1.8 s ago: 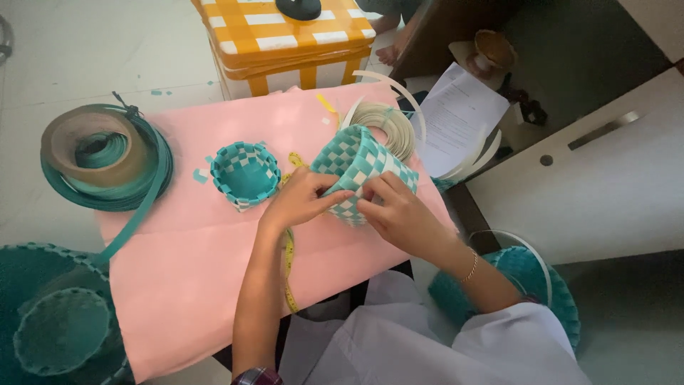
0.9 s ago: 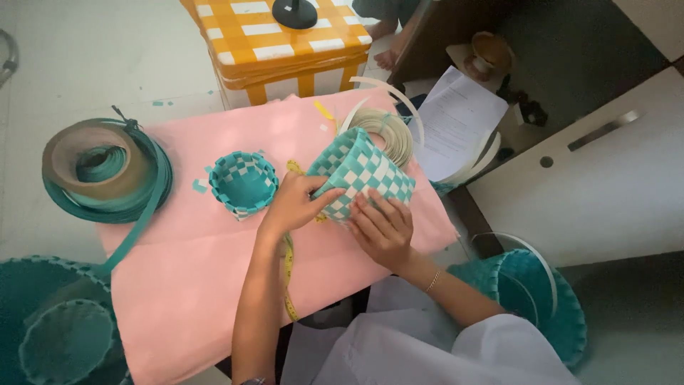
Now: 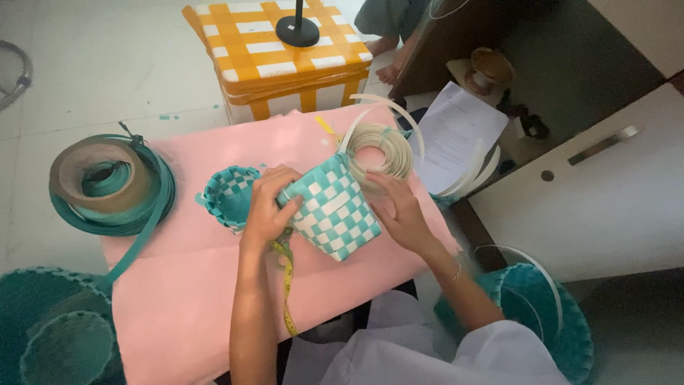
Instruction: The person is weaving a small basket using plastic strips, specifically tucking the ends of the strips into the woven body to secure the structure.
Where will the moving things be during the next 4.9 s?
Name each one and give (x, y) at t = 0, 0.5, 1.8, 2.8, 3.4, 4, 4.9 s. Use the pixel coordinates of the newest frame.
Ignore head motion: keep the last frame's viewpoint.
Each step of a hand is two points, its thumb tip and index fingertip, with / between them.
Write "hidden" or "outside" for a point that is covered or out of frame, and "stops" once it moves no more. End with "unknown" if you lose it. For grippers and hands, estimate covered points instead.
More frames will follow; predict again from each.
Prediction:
teal and white checkered woven basket: (332, 207) (319, 230) (330, 221) (330, 218) (322, 214) (323, 214) (333, 215)
left hand: (304, 190)/(303, 193) (289, 173)/(292, 191) (321, 188)/(304, 192) (317, 185)/(308, 190) (312, 178)/(308, 190) (315, 192)/(314, 192) (311, 180)/(300, 153)
right hand: (370, 202)/(366, 177) (364, 216)/(359, 209) (374, 210)/(373, 203) (370, 214)/(367, 200) (347, 209)/(336, 202) (348, 210)/(330, 197) (327, 217)/(325, 216)

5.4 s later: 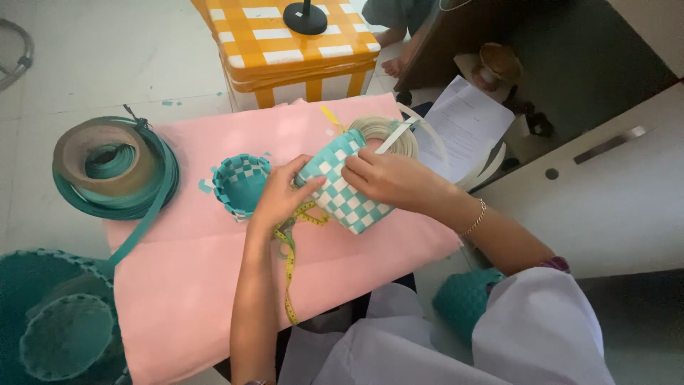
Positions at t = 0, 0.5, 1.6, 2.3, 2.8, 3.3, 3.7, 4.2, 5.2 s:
teal and white checkered woven basket: (346, 182) (353, 185) (342, 202) (333, 209) (337, 207) stops
left hand: (326, 178)/(323, 168) (334, 183)/(334, 171) (331, 186)/(314, 180) (322, 180)/(307, 185) (327, 178)/(314, 184) (329, 172)/(317, 180) (329, 172)/(316, 186) (334, 172)/(319, 181) (337, 174)/(322, 179)
right hand: (360, 164)/(360, 172) (368, 173)/(362, 180) (386, 178)/(372, 175) (377, 199)/(375, 191) (362, 198)/(357, 176) (373, 212)/(367, 175) (362, 218)/(365, 179) (350, 202)/(338, 197) (351, 198)/(348, 193)

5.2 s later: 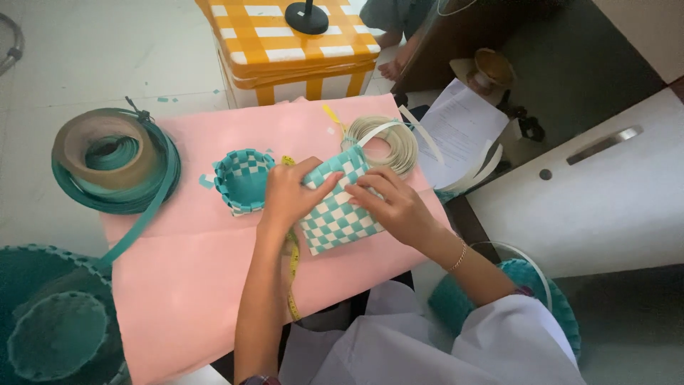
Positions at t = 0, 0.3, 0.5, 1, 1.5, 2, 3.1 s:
left hand: (337, 171)/(323, 175) (338, 173)/(323, 176) (338, 175)/(324, 178) (339, 175)/(324, 180) (337, 171)/(324, 179) (335, 170)/(321, 180) (337, 175)/(318, 189)
right hand: (352, 194)/(349, 189) (355, 194)/(352, 193) (350, 197)/(345, 197) (353, 197)/(351, 200) (357, 190)/(355, 201) (341, 206)/(334, 203) (335, 205)/(332, 199)

